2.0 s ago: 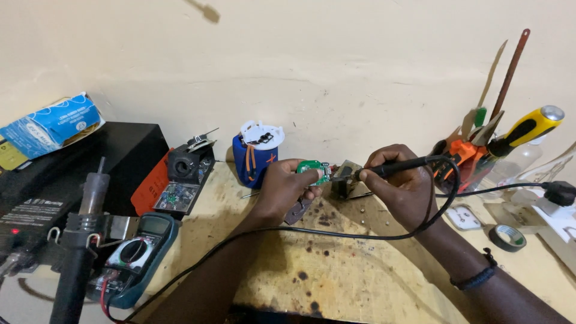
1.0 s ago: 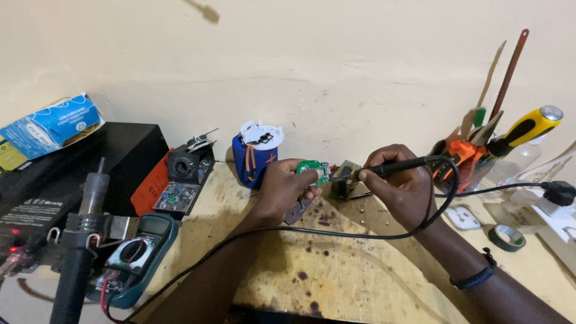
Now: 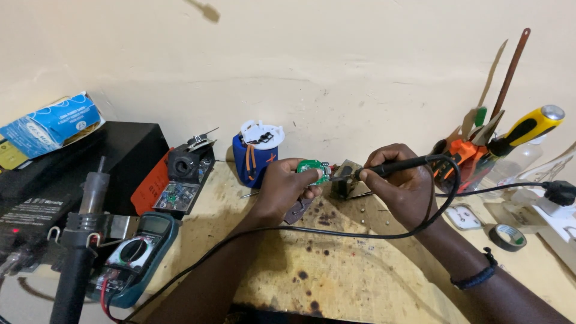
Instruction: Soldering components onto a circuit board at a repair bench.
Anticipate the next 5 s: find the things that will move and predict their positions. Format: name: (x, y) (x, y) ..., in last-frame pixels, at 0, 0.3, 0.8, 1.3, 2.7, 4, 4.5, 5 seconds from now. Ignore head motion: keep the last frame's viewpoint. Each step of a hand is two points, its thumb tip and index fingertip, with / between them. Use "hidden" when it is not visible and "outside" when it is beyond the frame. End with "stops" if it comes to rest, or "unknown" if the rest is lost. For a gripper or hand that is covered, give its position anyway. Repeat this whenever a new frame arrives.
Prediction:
small green circuit board: (314, 171) (313, 171) (313, 171) (311, 166) (319, 174) (329, 182) (322, 173) (314, 172)
left hand: (319, 175)/(321, 171) (320, 175)/(321, 171) (319, 175)/(321, 170) (318, 170)/(320, 165) (323, 174)/(329, 162) (335, 189)/(340, 179) (328, 176)/(332, 164) (320, 174)/(323, 170)

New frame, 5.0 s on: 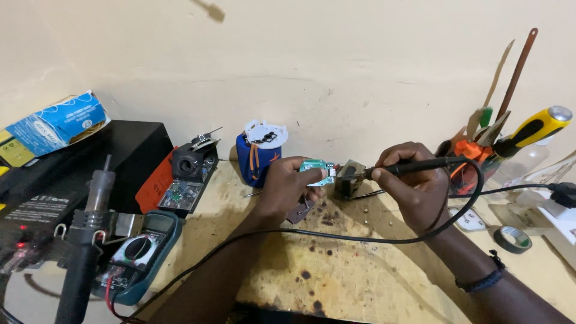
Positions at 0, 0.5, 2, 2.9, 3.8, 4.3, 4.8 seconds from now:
right hand: (371, 168)/(387, 164) (372, 166)/(387, 162) (367, 168)/(381, 168) (368, 165)/(381, 166) (367, 165)/(380, 165) (369, 165)/(382, 165) (387, 156)/(402, 154)

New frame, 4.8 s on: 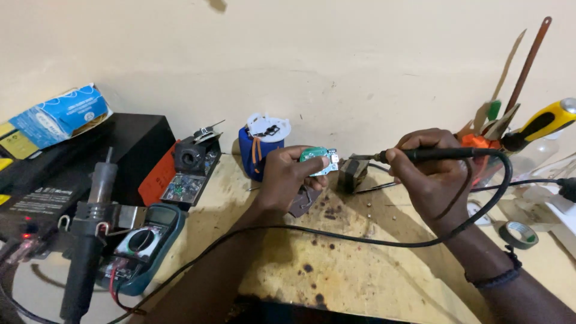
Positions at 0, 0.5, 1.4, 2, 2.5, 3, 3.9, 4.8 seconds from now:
small green circuit board: (319, 161) (321, 160) (324, 162) (328, 167) (330, 172) (340, 174) stops
black corded soldering iron: (414, 155) (407, 159) (411, 155) (409, 155) (398, 155) (390, 161) stops
left hand: (328, 160)/(331, 161) (327, 162)/(327, 154) (330, 166)/(332, 156) (333, 173)/(337, 164) (336, 175)/(340, 161) (349, 194)/(351, 166) (347, 198)/(351, 170) (342, 193)/(350, 165)
right hand: (392, 150)/(408, 148) (388, 154)/(405, 154) (387, 152)/(402, 153) (387, 152)/(401, 152) (377, 152)/(385, 139) (365, 166)/(363, 152) (362, 175)/(365, 152) (362, 175)/(368, 151)

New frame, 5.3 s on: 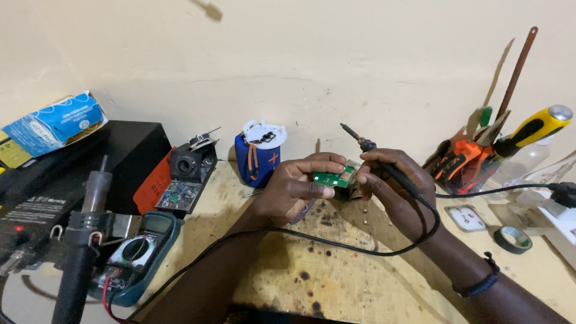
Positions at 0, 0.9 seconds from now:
black corded soldering iron: (383, 163) (413, 149)
left hand: (336, 194)/(346, 168) (340, 189)/(343, 180)
right hand: (361, 177)/(363, 156) (394, 142)/(387, 137)

